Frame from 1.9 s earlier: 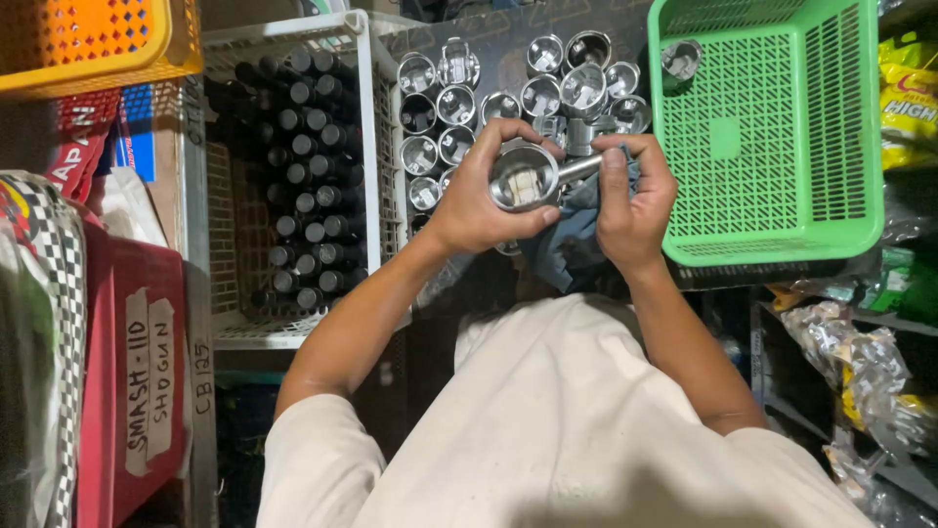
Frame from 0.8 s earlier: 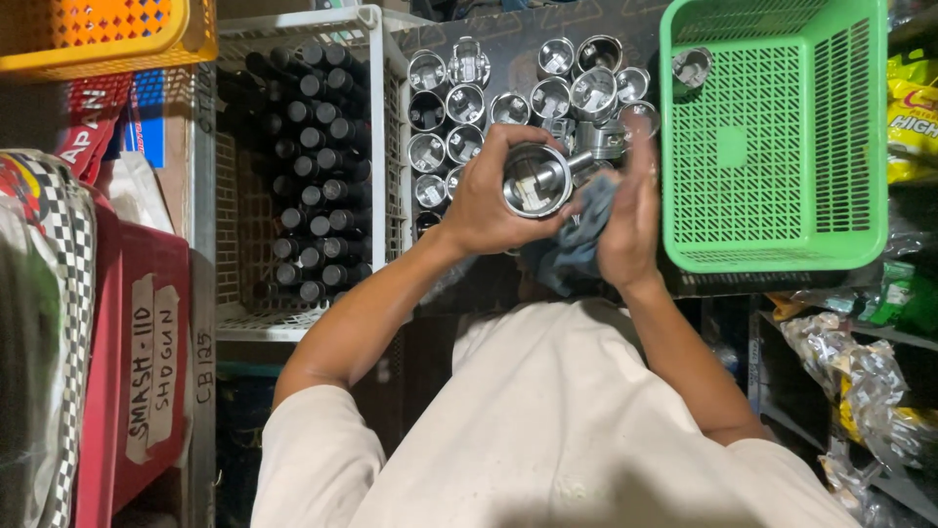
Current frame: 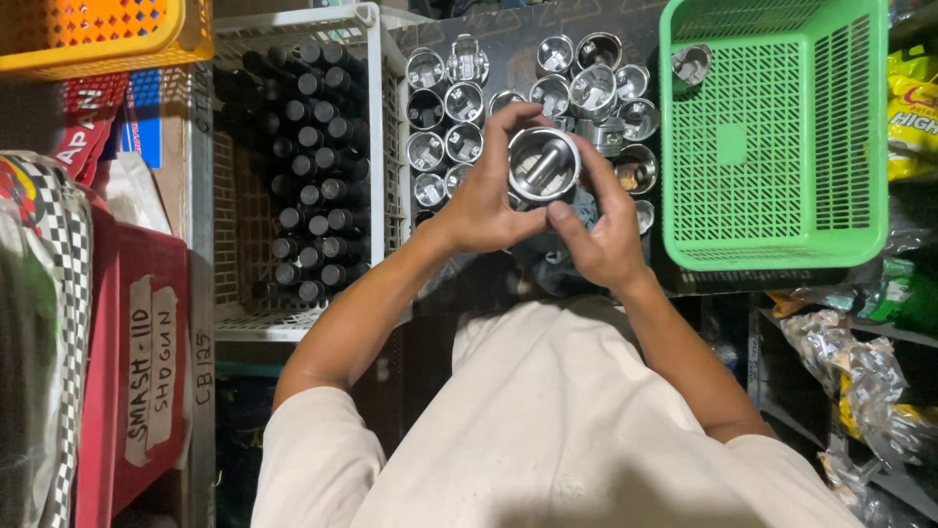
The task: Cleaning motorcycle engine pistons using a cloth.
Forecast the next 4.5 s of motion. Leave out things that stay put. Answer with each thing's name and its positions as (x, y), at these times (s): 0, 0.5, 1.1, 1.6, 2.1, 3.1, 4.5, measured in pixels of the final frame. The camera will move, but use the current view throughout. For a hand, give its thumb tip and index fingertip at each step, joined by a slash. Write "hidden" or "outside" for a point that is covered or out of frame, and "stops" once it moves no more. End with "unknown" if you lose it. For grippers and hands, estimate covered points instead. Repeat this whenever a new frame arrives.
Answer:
large shiny piston: (542, 164) (578, 164) (751, 83) (751, 78) (794, 62) hidden (804, 58)
steel wrist pin: (542, 166) (573, 166) (752, 86) (753, 79) (794, 60) hidden hidden
small shiny piston: (689, 66) (689, 66) (703, 70) (709, 70) (714, 69) (836, 38) (824, 36)
blue-grey cloth: (557, 252) (588, 236) (669, 222) (666, 215) (667, 203) (669, 215) (669, 200)
left hand: (565, 205)/(539, 111) (589, 208)/(579, 124) (659, 101)/(684, 77) (698, 67)/(687, 71) (691, 86)/(688, 87) (806, 63)/(822, 43) (643, 186)/(638, 187)
right hand: (544, 212)/(564, 140) (581, 201)/(598, 147) (756, 111)/(771, 86) (753, 98)/(764, 88) (786, 82)/(809, 91) (744, 119)/(747, 120) (678, 174)/(705, 143)

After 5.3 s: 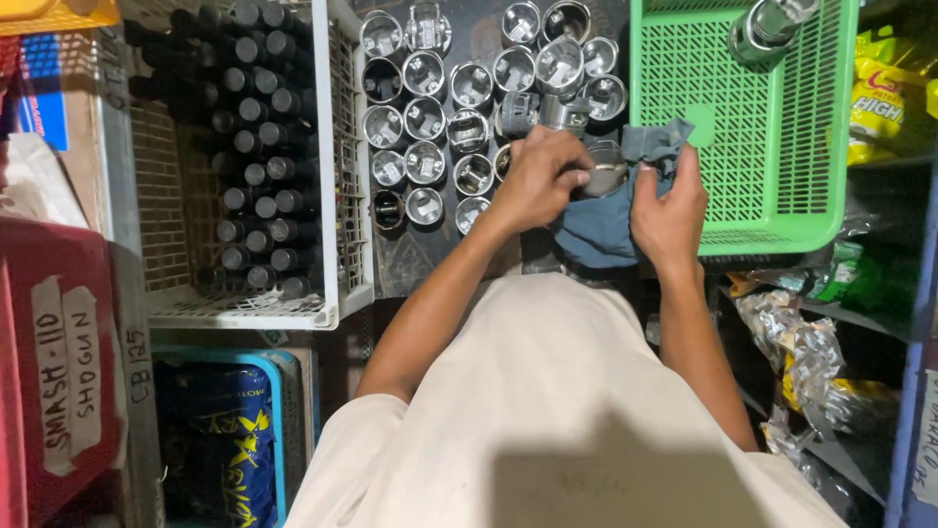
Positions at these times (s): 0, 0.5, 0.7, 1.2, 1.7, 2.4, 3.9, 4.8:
blue-grey cloth: (613, 205) (617, 197) (608, 192) (571, 206) (537, 205) (518, 195) (496, 173) (520, 168)
large carbon-stained piston: (599, 166) (597, 148) (593, 124) (565, 134) (508, 125) (490, 139) (478, 136) (486, 169)
left hand: (591, 179)/(590, 175) (580, 152)/(585, 140) (583, 158)/(584, 153) (579, 188)/(544, 91) (532, 180)/(491, 87) (504, 206)/(477, 105) (492, 201)/(442, 71) (495, 230)/(477, 123)
right hand: (640, 170)/(659, 145) (665, 147)/(670, 131) (644, 135)/(633, 110) (612, 159)/(599, 122) (562, 173)/(529, 154) (503, 206)/(485, 175) (504, 193)/(499, 126) (502, 151)/(527, 108)

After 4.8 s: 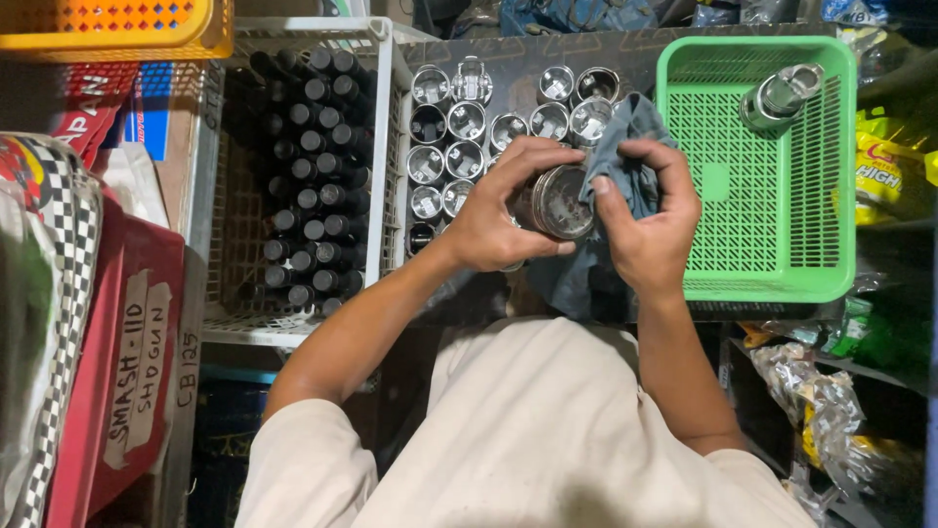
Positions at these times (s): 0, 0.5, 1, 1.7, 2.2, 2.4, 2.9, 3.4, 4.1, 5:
blue-grey cloth: (608, 198) (588, 225) (568, 238) (562, 244) (571, 240) (575, 241) (577, 245) (574, 247) (565, 251) (588, 212)
large carbon-stained piston: (554, 201) (543, 185) (532, 197) (534, 195) (533, 192) (536, 194) (537, 191) (541, 195) (538, 203) (542, 192)
left hand: (581, 251)/(579, 155) (553, 221)/(575, 140) (526, 173)/(562, 164) (522, 158)/(564, 162) (509, 141)/(559, 158) (511, 140)/(559, 158) (514, 139)/(561, 157) (525, 148)/(566, 157) (533, 168)/(565, 170) (526, 150)/(569, 153)
right hand: (594, 181)/(620, 147) (570, 209)/(593, 162) (563, 210)/(567, 167) (565, 217)/(573, 183) (559, 228)/(576, 185) (576, 217)/(596, 204) (584, 200)/(599, 179) (566, 212)/(585, 190) (559, 212)/(573, 190) (564, 201)/(597, 168)

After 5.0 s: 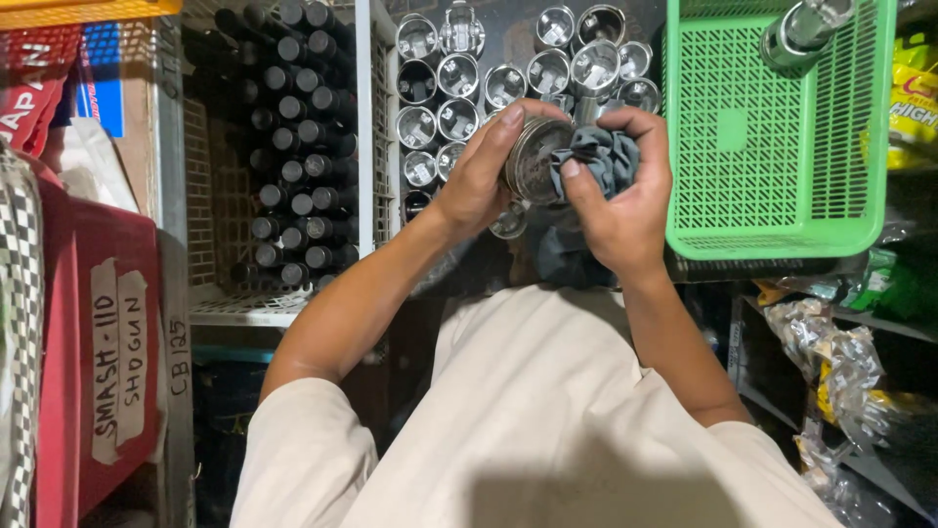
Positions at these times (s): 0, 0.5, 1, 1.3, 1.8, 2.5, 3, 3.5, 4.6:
blue-grey cloth: (589, 179) (581, 211) (588, 233) (578, 226) (572, 214) (580, 213) (586, 214) (580, 204) (583, 203)
large carbon-stained piston: (538, 158) (536, 153) (542, 164) (544, 172) (541, 174) (545, 176) (546, 163) (544, 170) (543, 175)
left hand: (517, 111)/(567, 111) (509, 109)/(560, 107) (531, 131)/(569, 125) (538, 145)/(573, 131) (543, 142)/(580, 140) (533, 130)/(577, 140) (525, 117)/(573, 125) (538, 128)/(578, 129) (532, 130)/(572, 138)
right hand: (563, 167)/(599, 127) (588, 189)/(594, 136) (577, 221)/(619, 204) (574, 202)/(585, 190) (557, 195)/(582, 159) (560, 195)/(583, 164) (600, 172)/(605, 157) (551, 195)/(596, 148) (576, 191)/(587, 156)

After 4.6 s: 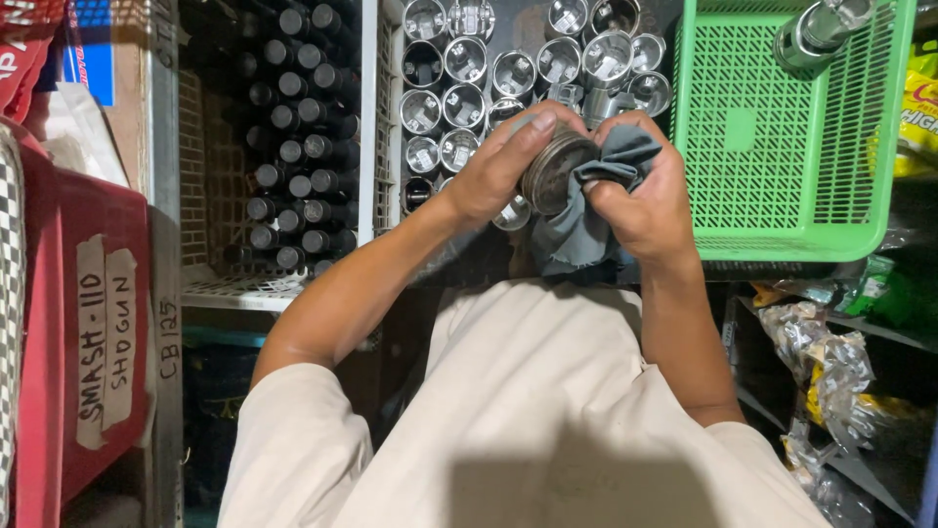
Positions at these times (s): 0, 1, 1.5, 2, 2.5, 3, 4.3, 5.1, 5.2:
blue-grey cloth: (592, 198) (590, 182) (592, 192) (587, 179) (577, 178) (580, 192) (610, 188) (601, 200) (603, 201)
large carbon-stained piston: (554, 167) (554, 173) (545, 164) (547, 158) (552, 145) (570, 141) (590, 155) (584, 167) (579, 169)
left hand: (546, 120)/(586, 130) (559, 123)/(595, 144) (532, 111)/(574, 131) (535, 110)/(587, 123) (547, 114)/(577, 111) (575, 151)/(584, 117) (596, 210)/(596, 120) (564, 148)/(602, 125) (560, 139)/(600, 133)
right hand: (586, 185)/(599, 149) (539, 162)/(588, 114) (573, 157)/(605, 103) (561, 167)/(590, 105) (533, 191)/(582, 111) (577, 172)/(595, 118) (600, 186)/(607, 117) (556, 208)/(614, 139) (553, 216)/(610, 137)

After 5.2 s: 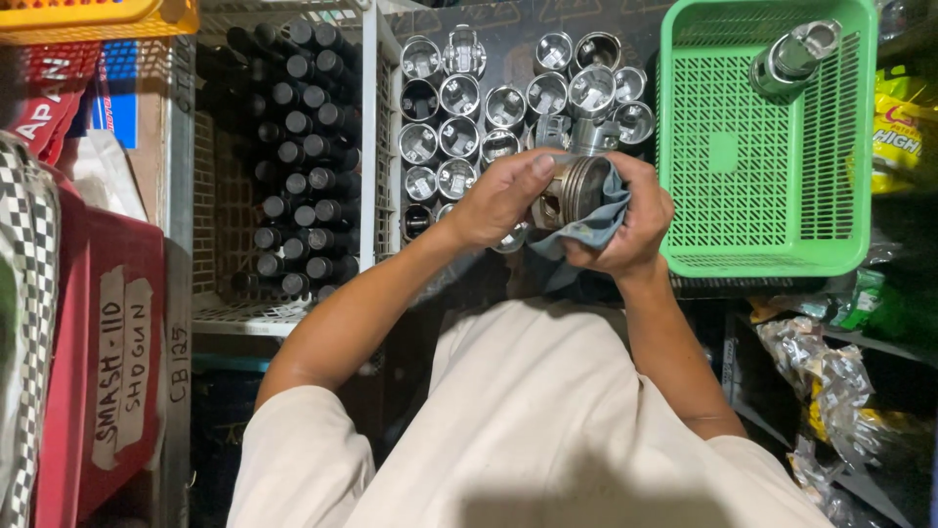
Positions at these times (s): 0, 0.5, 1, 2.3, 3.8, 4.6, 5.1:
large carbon-stained piston: (569, 191) (581, 175) (578, 172) (581, 174) (568, 168) (567, 172) (577, 171)
left hand: (549, 163)/(587, 157) (585, 217)/(584, 134) (575, 195)/(580, 133) (587, 231)/(580, 131) (578, 219)/(574, 124) (585, 224)/(584, 128) (584, 222)/(579, 125)
right hand: (545, 235)/(596, 160) (592, 198)/(600, 163) (570, 218)/(597, 157) (616, 186)/(587, 155) (586, 209)/(583, 133) (608, 192)/(621, 130) (601, 198)/(622, 138)

